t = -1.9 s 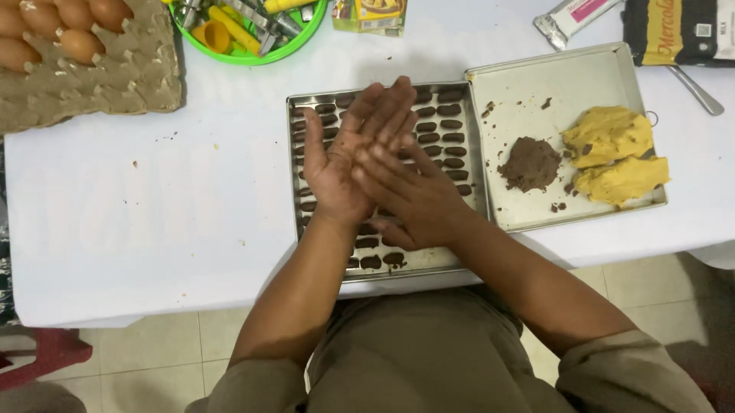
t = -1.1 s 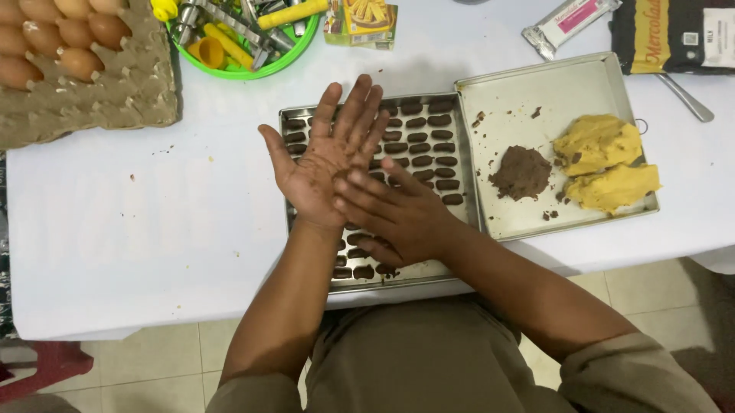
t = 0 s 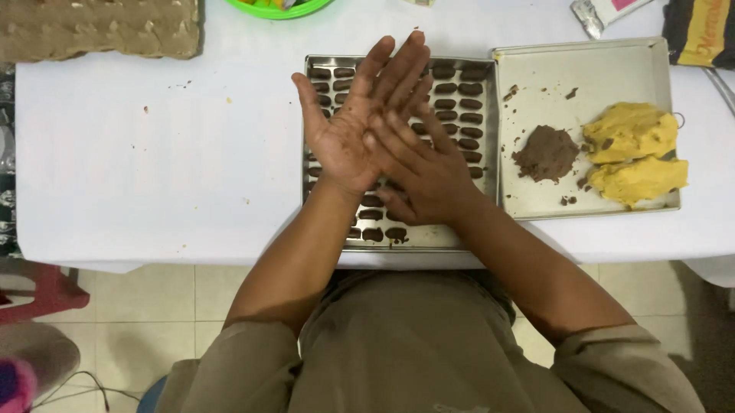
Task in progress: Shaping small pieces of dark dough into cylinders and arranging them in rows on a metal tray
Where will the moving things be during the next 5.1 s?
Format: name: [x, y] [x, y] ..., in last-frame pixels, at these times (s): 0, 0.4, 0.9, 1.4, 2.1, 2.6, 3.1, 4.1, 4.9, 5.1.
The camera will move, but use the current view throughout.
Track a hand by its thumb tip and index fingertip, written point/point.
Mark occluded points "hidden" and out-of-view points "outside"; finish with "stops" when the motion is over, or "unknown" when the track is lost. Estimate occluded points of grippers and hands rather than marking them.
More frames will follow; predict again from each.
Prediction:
small dark dough cylinder: hidden hidden hidden hidden [372, 131] [373, 134] [361, 142] hidden hidden [376, 135]
left hand: [292, 76]/[389, 40] [305, 78]/[391, 47] [304, 78]/[397, 39] [305, 68]/[391, 29] [316, 77]/[387, 63] [300, 78]/[386, 42] [303, 76]/[382, 45] [303, 76]/[394, 34] [307, 77]/[400, 39] [298, 80]/[395, 36]
right hand: [376, 192]/[365, 139] [368, 205]/[349, 167] [387, 166]/[384, 110] [374, 205]/[351, 163] [400, 168]/[386, 126] [402, 155]/[386, 120] [383, 199]/[364, 152] [381, 176]/[373, 122] [372, 196]/[355, 144] [395, 167]/[387, 108]

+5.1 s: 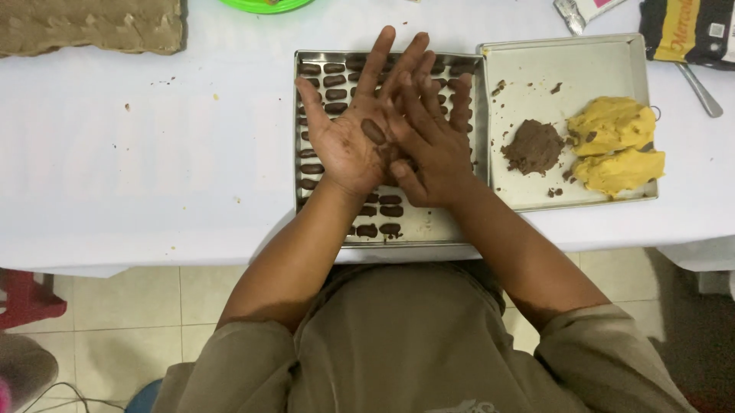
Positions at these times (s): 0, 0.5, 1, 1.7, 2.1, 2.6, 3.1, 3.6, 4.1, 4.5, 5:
small dark dough cylinder: [373, 131] [357, 123] [354, 122] [363, 131] [370, 138] [378, 145] [379, 143] [395, 133] [462, 151] [446, 179] [440, 178]
left hand: [296, 76]/[391, 32] [265, 73]/[364, 14] [285, 71]/[377, 23] [290, 71]/[382, 27] [343, 65]/[426, 54] [349, 66]/[431, 64] [348, 62]/[433, 62] [328, 61]/[411, 49] [293, 63]/[373, 27] [299, 64]/[378, 34] [300, 63]/[381, 36]
right hand: [393, 162]/[385, 104] [399, 168]/[385, 108] [373, 173]/[358, 119] [376, 174]/[368, 118] [382, 151]/[372, 121] [372, 156]/[378, 123] [377, 152]/[380, 122] [389, 147]/[397, 111] [471, 161]/[468, 125] [459, 190]/[453, 178] [464, 187]/[456, 178]

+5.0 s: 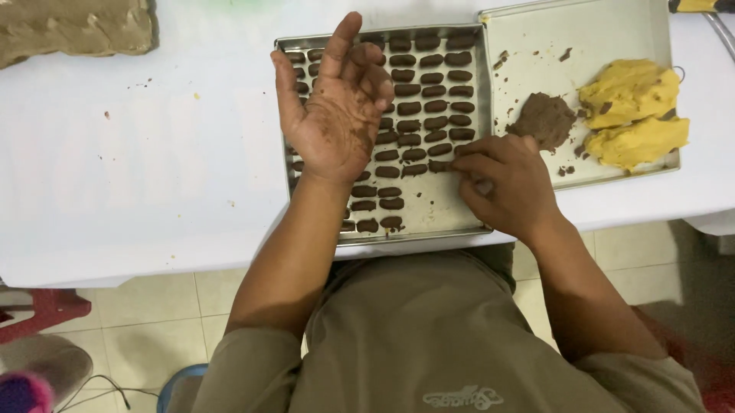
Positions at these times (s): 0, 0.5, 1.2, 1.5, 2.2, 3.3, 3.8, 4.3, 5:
left hand: [273, 59]/[359, 20] [282, 62]/[362, 24] [279, 62]/[355, 25] [274, 63]/[349, 26] [279, 61]/[355, 26] [339, 163]/[350, 135] unknown
right hand: [464, 176]/[455, 167] [546, 147]/[555, 114] [555, 147]/[584, 108] [549, 154]/[578, 109] [552, 151]/[567, 142] [543, 153]/[573, 130] [539, 150]/[570, 122] [551, 138]/[570, 112] [543, 161]/[546, 158]

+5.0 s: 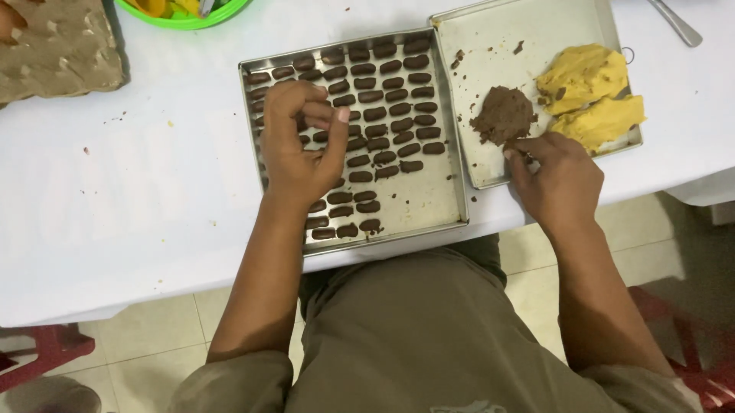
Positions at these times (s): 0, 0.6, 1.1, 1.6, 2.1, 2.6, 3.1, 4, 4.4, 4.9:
small dark dough cylinder: hidden hidden hidden [454, 85] [373, 121] [371, 114] [380, 126] hidden hidden hidden
left hand: [340, 112]/[325, 99] [344, 112]/[326, 97] [336, 110]/[321, 94] [349, 118]/[336, 104] [373, 110]/[397, 113] [377, 116]/[386, 107] [379, 122]/[389, 117] [231, 125]/[302, 57] [245, 125]/[321, 61] [228, 120]/[297, 51]
right hand: [514, 153]/[516, 150] [484, 139]/[475, 121] [479, 123]/[489, 121] [456, 96]/[453, 85] [381, 128]/[379, 107] [384, 131]/[370, 106] [374, 143]/[379, 116] [350, 211]/[324, 159] [354, 207]/[326, 149] [352, 234]/[318, 200]

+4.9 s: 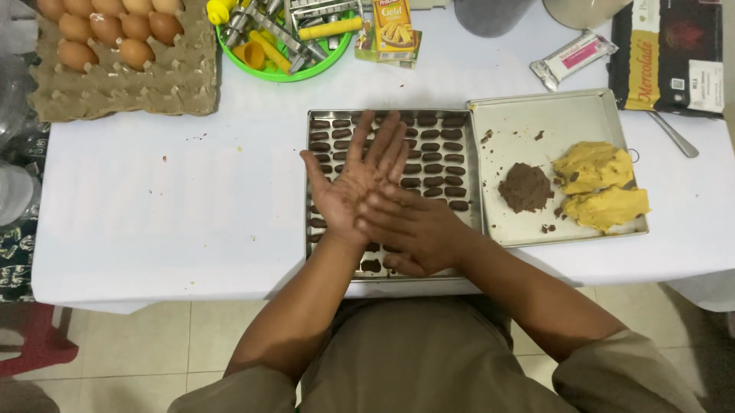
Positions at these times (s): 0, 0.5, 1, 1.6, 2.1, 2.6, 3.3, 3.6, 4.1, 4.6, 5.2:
left hand: [298, 151]/[366, 109] [319, 154]/[398, 119] [321, 147]/[409, 113] [289, 161]/[351, 106] [287, 164]/[344, 111] [304, 157]/[372, 109] [300, 158]/[372, 111] [306, 160]/[377, 115] [296, 165]/[367, 115] [302, 161]/[374, 115] [309, 155]/[376, 117]
right hand: [382, 263]/[358, 227] [380, 249]/[363, 205] [394, 230]/[382, 180] [392, 249]/[369, 210] [388, 256]/[361, 230] [387, 259]/[360, 225] [386, 261]/[359, 225] [386, 258]/[364, 218] [384, 237]/[367, 193] [386, 232]/[376, 181] [384, 233]/[373, 185]

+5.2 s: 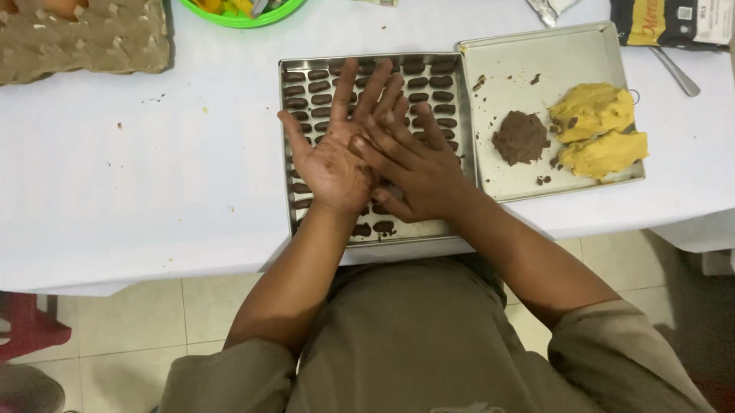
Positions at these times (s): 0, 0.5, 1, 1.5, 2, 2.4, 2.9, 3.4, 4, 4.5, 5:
small dark dough cylinder: [359, 153] [356, 156] [372, 165] [377, 168] [380, 161] [408, 134] [416, 127] [444, 141] [458, 174] [451, 173] [451, 173]
left hand: [279, 109]/[354, 61] [276, 110]/[353, 64] [324, 93]/[414, 79] [347, 93]/[419, 94] [358, 91]/[411, 97] [404, 132]/[417, 131] [404, 133]/[411, 110] [373, 122]/[397, 82] [326, 103]/[367, 76] [315, 103]/[363, 79] [312, 106]/[359, 83]
right hand: [371, 194]/[356, 141] [374, 193]/[358, 144] [380, 175]/[364, 144] [377, 174]/[373, 147] [377, 171]/[374, 140] [394, 151]/[407, 115] [405, 130]/[417, 109] [444, 149]/[446, 136] [464, 179]/[466, 165] [454, 175]/[468, 163] [515, 166]/[541, 123]

